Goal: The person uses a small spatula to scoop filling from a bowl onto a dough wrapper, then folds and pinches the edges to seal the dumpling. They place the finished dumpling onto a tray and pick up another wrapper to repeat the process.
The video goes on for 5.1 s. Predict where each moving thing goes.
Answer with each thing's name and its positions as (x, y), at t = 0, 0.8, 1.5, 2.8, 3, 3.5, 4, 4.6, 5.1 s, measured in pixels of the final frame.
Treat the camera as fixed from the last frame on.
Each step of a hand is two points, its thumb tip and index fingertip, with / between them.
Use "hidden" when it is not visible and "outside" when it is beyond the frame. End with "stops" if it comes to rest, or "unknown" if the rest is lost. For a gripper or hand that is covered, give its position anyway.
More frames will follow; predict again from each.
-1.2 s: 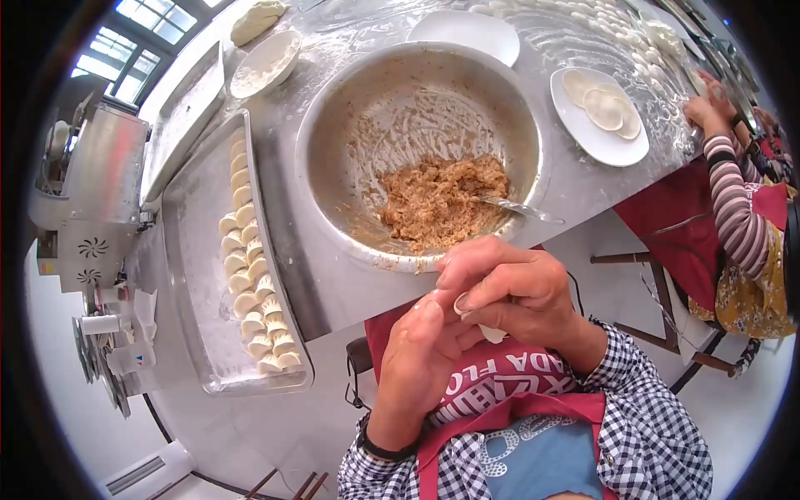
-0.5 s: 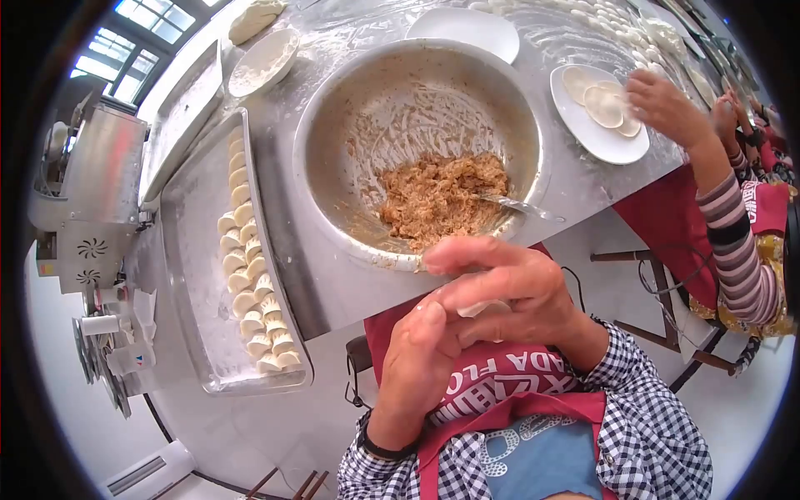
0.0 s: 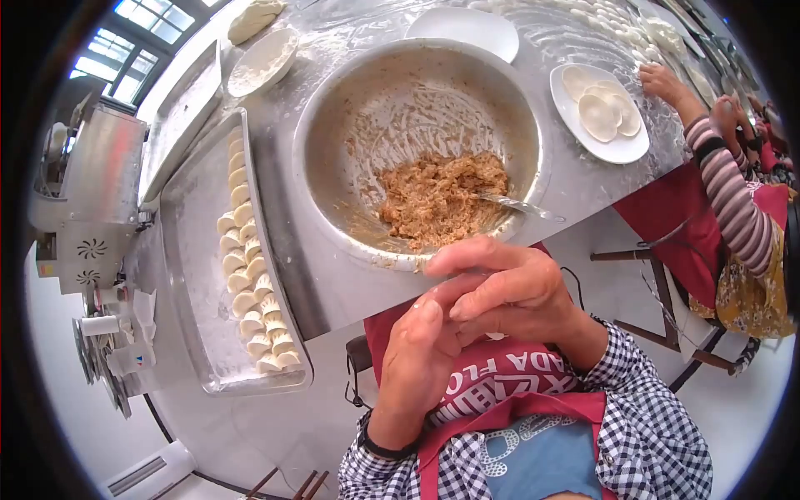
white dough dumpling: (484, 320) (469, 305) (463, 292) (452, 308) (453, 299) (444, 307) (444, 310) (450, 300) (457, 298)
left hand: (424, 299)/(476, 275) (433, 295)/(466, 267) (428, 290)/(458, 261) (422, 281)/(451, 247) (421, 278)/(448, 246) (417, 280)/(447, 249) (422, 281)/(450, 249) (417, 282)/(455, 253) (416, 283)/(464, 258)
right hand: (464, 337)/(459, 313) (454, 314)/(453, 291) (461, 307)/(460, 297) (448, 318)/(440, 286) (448, 310)/(442, 279) (445, 315)/(437, 277) (451, 311)/(448, 292) (455, 325)/(444, 294) (458, 325)/(460, 305)

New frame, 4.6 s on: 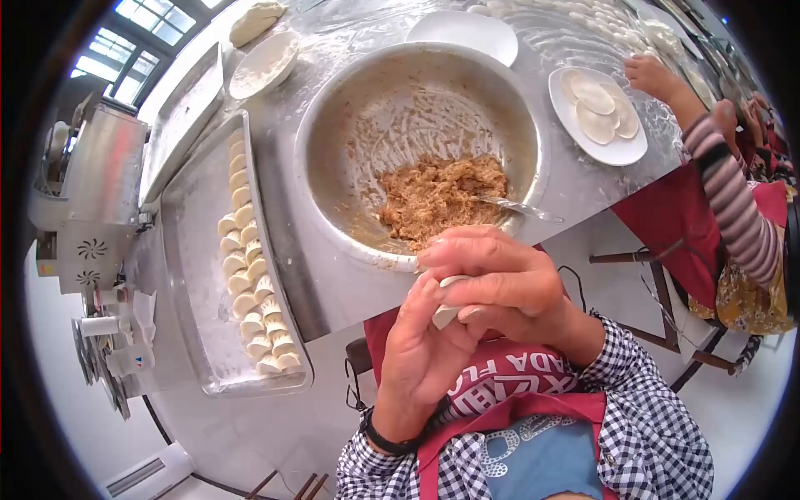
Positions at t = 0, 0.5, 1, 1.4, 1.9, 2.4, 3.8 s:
white dough dumpling: (450, 300) (458, 298) (457, 304) (466, 299) (474, 305) hidden (461, 308)
left hand: (418, 282)/(455, 253) (417, 283)/(464, 258) (422, 274)/(479, 258) (428, 274)/(486, 258) (441, 274)/(489, 260) (454, 278)/(495, 264) (406, 280)/(462, 252)
right hand: (455, 324)/(444, 293) (458, 325)/(460, 304) (465, 315)/(465, 304) (469, 322)/(474, 310) (476, 328)/(479, 315) (476, 334)/(478, 320) (464, 330)/(458, 297)

